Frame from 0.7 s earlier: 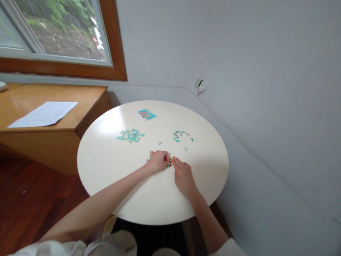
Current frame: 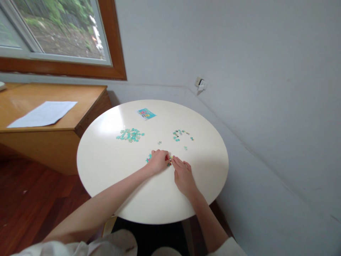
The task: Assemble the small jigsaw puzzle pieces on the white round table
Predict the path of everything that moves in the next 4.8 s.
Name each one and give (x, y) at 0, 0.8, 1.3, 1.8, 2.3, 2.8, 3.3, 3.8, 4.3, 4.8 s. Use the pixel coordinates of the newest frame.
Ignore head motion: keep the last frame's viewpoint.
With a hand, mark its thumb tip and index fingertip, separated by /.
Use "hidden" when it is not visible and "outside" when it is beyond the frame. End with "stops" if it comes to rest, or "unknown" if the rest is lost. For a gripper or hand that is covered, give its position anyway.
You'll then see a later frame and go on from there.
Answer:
left hand: (168, 160)/(168, 162) (166, 162)/(169, 165) (169, 173)/(171, 169) (171, 175)/(172, 166) (172, 174)/(172, 166) (174, 172)/(172, 166) (162, 166)/(164, 160) (156, 175)/(158, 161) stops
right hand: (179, 170)/(170, 160) (178, 170)/(170, 160) (178, 170)/(169, 160) (179, 171)/(170, 160) (179, 170)/(173, 157) (180, 169)/(176, 155) (176, 168)/(173, 156) (171, 168)/(169, 159) stops

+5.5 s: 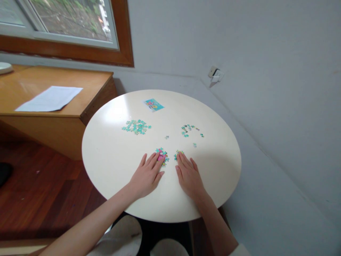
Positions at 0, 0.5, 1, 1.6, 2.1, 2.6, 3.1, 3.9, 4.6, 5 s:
right hand: (178, 166)/(175, 155) (173, 168)/(170, 156) (175, 165)/(171, 156) (174, 162)/(169, 156) (174, 161)/(170, 156) (173, 161)/(170, 156) (174, 161)/(170, 156) (174, 160)/(170, 155) (178, 159)/(175, 160) (178, 159)/(174, 154)

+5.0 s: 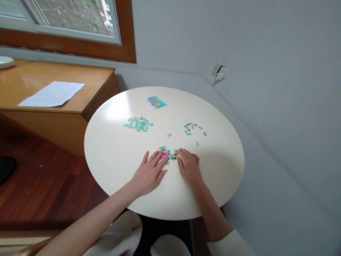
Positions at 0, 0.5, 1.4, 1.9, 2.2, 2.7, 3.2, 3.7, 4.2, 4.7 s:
right hand: (180, 157)/(176, 152) (177, 158)/(175, 153) (182, 160)/(173, 157) (184, 160)/(174, 159) (183, 158)/(176, 154) (187, 156)/(182, 150) (192, 154)/(190, 147) (195, 154)/(193, 147) (195, 152)/(195, 153) (199, 153)/(198, 156)

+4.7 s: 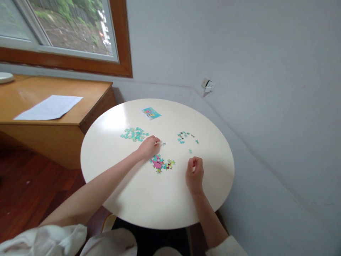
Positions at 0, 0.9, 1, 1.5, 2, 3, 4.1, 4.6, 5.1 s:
small teal puzzle piece: (164, 144) (166, 143) (166, 143) (167, 142) (167, 142) (164, 157) (161, 160) stops
left hand: (157, 144)/(160, 143) (161, 144)/(164, 144) (161, 144)/(164, 144) (164, 145)/(165, 145) (165, 145)/(165, 143) (164, 163)/(164, 157) (160, 160)/(159, 158) (160, 163)/(159, 161) (160, 165)/(159, 162)
right hand: (191, 160)/(191, 163) (192, 159)/(191, 162) (192, 159)/(191, 163) (192, 158)/(191, 162) (188, 159)/(189, 163) (168, 167)/(166, 161) (166, 169)/(164, 165) (165, 171)/(164, 168) (165, 172)/(164, 169)

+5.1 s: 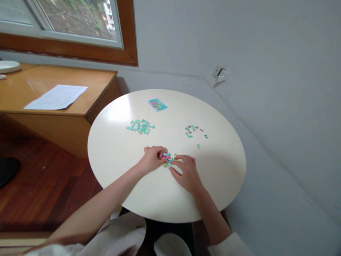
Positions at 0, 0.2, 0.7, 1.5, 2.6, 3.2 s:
left hand: (166, 159)/(166, 156) (167, 160)/(166, 156) (166, 161)/(166, 157) (167, 155)/(165, 156) (162, 153)/(163, 155) (156, 148)/(155, 149)
right hand: (172, 167)/(170, 163) (172, 167)/(170, 164) (172, 167)/(170, 163) (179, 166)/(170, 161) (188, 162)/(183, 157) (211, 155)/(212, 159)

